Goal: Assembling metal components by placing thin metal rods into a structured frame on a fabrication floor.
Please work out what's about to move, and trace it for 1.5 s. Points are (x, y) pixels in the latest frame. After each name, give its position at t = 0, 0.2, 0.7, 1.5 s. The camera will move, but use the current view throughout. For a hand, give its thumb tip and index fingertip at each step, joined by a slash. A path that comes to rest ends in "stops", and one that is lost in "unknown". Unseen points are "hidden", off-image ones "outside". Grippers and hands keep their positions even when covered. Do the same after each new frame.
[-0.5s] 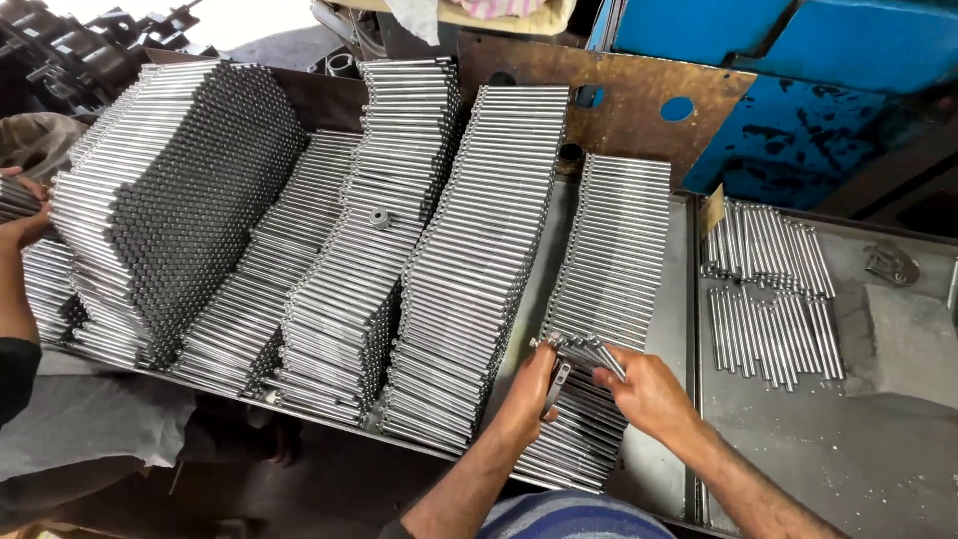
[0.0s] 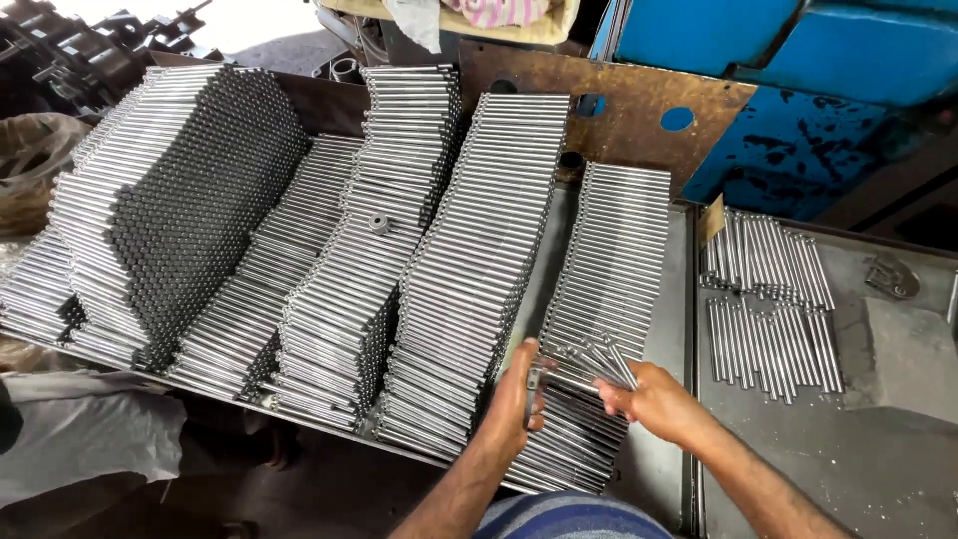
bunch of thin steel rods: (602, 362) (592, 341) (585, 352) (572, 358)
right hand: (599, 388)/(609, 396) (607, 361)/(614, 352) (586, 367)/(586, 359) (567, 383)/(564, 388)

